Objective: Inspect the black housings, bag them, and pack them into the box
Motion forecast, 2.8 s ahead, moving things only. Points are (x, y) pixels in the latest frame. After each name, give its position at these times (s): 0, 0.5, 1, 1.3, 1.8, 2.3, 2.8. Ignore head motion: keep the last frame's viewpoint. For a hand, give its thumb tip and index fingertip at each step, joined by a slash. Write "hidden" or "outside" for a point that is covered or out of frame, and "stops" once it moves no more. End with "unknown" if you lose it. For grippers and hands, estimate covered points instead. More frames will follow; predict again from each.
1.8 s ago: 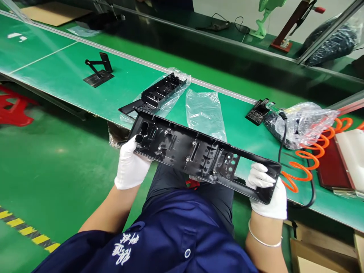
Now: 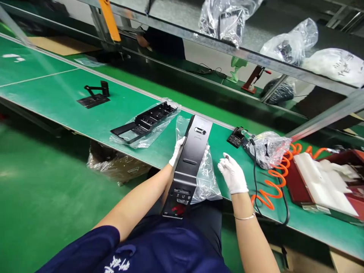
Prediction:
long black plastic housing: (188, 167) (188, 170) (191, 169) (194, 170) (196, 173) (192, 172) (189, 183)
left hand: (186, 137)/(207, 142) (188, 137)/(206, 143) (189, 139)/(207, 144) (189, 140)/(197, 139) (190, 141)/(200, 142) (189, 142)/(201, 146) (182, 151)/(199, 150)
right hand: (226, 159)/(225, 155) (228, 155)/(222, 153) (207, 130)/(208, 132) (199, 130)/(201, 134) (197, 128)/(198, 130) (213, 127)/(207, 128) (209, 137)/(208, 130)

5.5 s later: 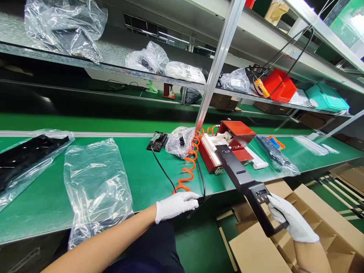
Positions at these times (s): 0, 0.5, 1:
long black plastic housing: (245, 182) (229, 160) (231, 162)
left hand: (198, 203)/(202, 198) (201, 208)/(202, 202) (183, 221)/(186, 213)
right hand: (267, 198)/(262, 196) (247, 170)/(250, 176) (246, 147)/(249, 132)

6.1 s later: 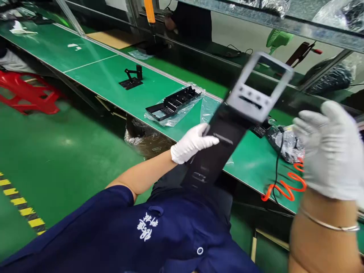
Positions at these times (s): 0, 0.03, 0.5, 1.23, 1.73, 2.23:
long black plastic housing: (232, 125) (222, 116) (196, 104) (192, 97) (197, 127) (206, 109)
left hand: (222, 143)/(215, 138) (217, 133)/(210, 131) (198, 118)/(192, 118) (196, 111)/(191, 112) (189, 118)/(194, 129) (207, 117)/(205, 110)

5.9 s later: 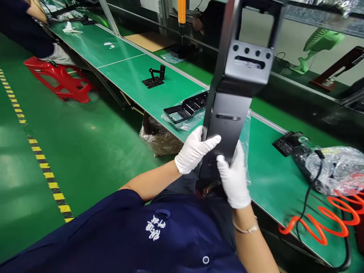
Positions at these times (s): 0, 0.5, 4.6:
long black plastic housing: (233, 102) (234, 97) (245, 123)
right hand: (221, 156)/(242, 138) (230, 164)/(244, 147) (229, 183)/(233, 164)

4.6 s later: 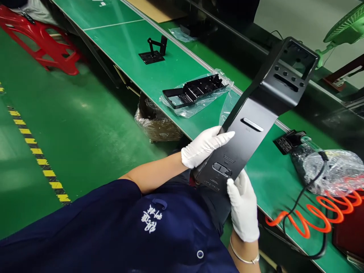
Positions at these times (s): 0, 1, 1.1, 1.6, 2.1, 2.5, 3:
long black plastic housing: (256, 115) (250, 115) (245, 106) (240, 100) (235, 98) (235, 109) (238, 111)
right hand: (229, 178)/(234, 159) (234, 174)/(244, 157) (237, 177)/(242, 165) (229, 177)/(229, 167) (230, 177)/(236, 166) (232, 182)/(239, 165) (230, 184)/(238, 166)

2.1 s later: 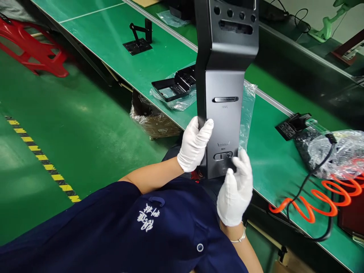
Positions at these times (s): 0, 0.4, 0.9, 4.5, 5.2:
long black plastic housing: (226, 80) (228, 94) (232, 96) (354, 113) (243, 108)
left hand: (211, 118)/(210, 126) (213, 114)/(215, 121) (213, 115)/(218, 120) (270, 149)/(257, 147) (224, 115)/(227, 122)
right hand: (228, 170)/(234, 157) (230, 174)/(237, 156) (229, 176)/(236, 157) (237, 168)/(238, 160) (227, 166)/(235, 151)

